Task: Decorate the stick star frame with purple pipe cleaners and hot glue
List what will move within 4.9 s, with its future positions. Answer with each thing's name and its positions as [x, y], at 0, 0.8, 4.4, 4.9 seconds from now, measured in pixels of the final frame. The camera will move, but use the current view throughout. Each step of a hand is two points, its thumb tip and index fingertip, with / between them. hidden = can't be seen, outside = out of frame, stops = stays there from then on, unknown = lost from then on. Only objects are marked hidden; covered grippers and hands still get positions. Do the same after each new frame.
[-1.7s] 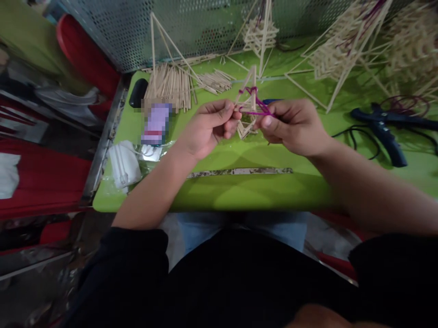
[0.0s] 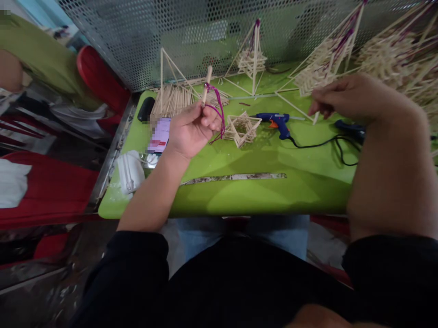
small stick triangle with purple cord: [208, 94] [247, 144] [200, 98] [193, 93]
left hand: [202, 93]/[205, 114] [237, 129]/[233, 143] unknown
right hand: [308, 97]/[311, 111] [255, 146]/[246, 121] [238, 159]/[239, 152] [254, 126]/[260, 136]

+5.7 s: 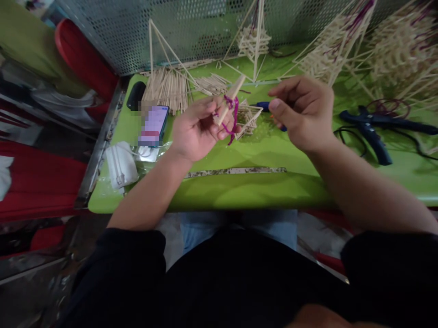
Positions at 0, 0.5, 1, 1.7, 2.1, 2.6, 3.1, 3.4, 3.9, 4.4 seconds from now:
small stick triangle with purple cord: [229, 103] [257, 141] [254, 141] [259, 143] [259, 143] [255, 132] [251, 120] [248, 121] [249, 118] [253, 112]
left hand: [205, 75]/[208, 125] [248, 126]/[233, 144] [244, 126]/[231, 142] [252, 127]/[239, 146] [254, 125]/[234, 143] [240, 117]/[232, 136] [240, 108]/[231, 135] [243, 116]/[231, 139] [245, 124]/[232, 142] [233, 103]/[235, 129]
right hand: [269, 102]/[268, 99] [252, 147]/[254, 129] [269, 120]/[270, 119] [245, 150]/[257, 131] [257, 137]/[264, 131] unknown

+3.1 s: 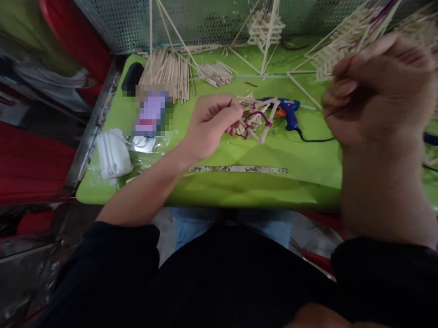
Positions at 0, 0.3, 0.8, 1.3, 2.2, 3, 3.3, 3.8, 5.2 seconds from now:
small stick triangle with purple cord: [261, 117] [256, 117] [258, 114] [263, 108] [263, 110] [261, 107] [259, 107] [266, 106] [212, 61]
left hand: [250, 102]/[236, 131] [252, 111]/[236, 135] [253, 120]/[236, 139] [244, 95]/[241, 125] [238, 91]/[242, 124] [241, 90]/[237, 121] [237, 87]/[240, 121] [242, 97]/[244, 127] [190, 56]/[201, 84]
right hand: [348, 60]/[358, 66] [278, 120]/[289, 105] [270, 112]/[271, 117] [260, 131]/[260, 119] [274, 125]/[272, 133] [300, 79]/[290, 120] [258, 129]/[261, 129] [262, 123]/[266, 115] [294, 110]/[298, 101]

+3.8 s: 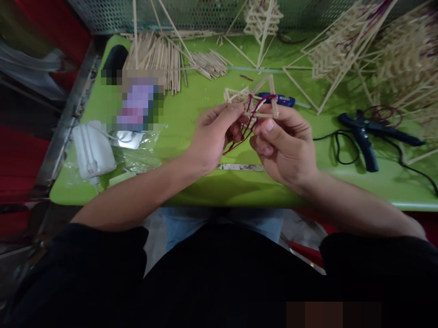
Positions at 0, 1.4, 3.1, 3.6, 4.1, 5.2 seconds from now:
small stick triangle with purple cord: [263, 101] [204, 47] [222, 233] hidden [274, 276] [273, 303]
left hand: [237, 89]/[239, 124] [179, 39]/[192, 73] [200, 253]/[203, 233] unknown
right hand: [259, 120]/[263, 111] [293, 107]/[296, 97] [260, 227]/[257, 218] unknown

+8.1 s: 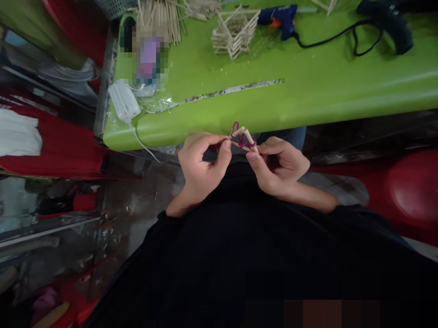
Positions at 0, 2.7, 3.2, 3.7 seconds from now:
small stick triangle with purple cord: [243, 141] hidden hidden outside
left hand: [230, 141]/[230, 144] [132, 47]/[132, 45] [92, 22]/[79, 40] outside

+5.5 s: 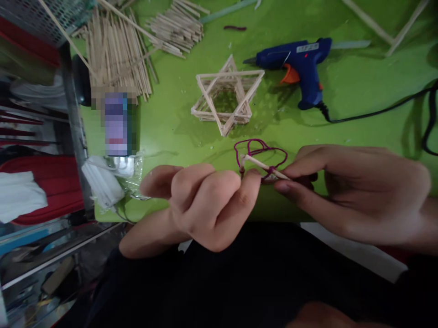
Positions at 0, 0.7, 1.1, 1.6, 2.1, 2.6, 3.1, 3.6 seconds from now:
small stick triangle with purple cord: [260, 169] [267, 144] [278, 125] [286, 128] [276, 144] [290, 120] stops
right hand: [273, 181]/[283, 185] [273, 159]/[286, 156] [293, 134]/[306, 143] [290, 150]/[311, 142] [288, 165]/[310, 163] [299, 138]/[318, 140] stops

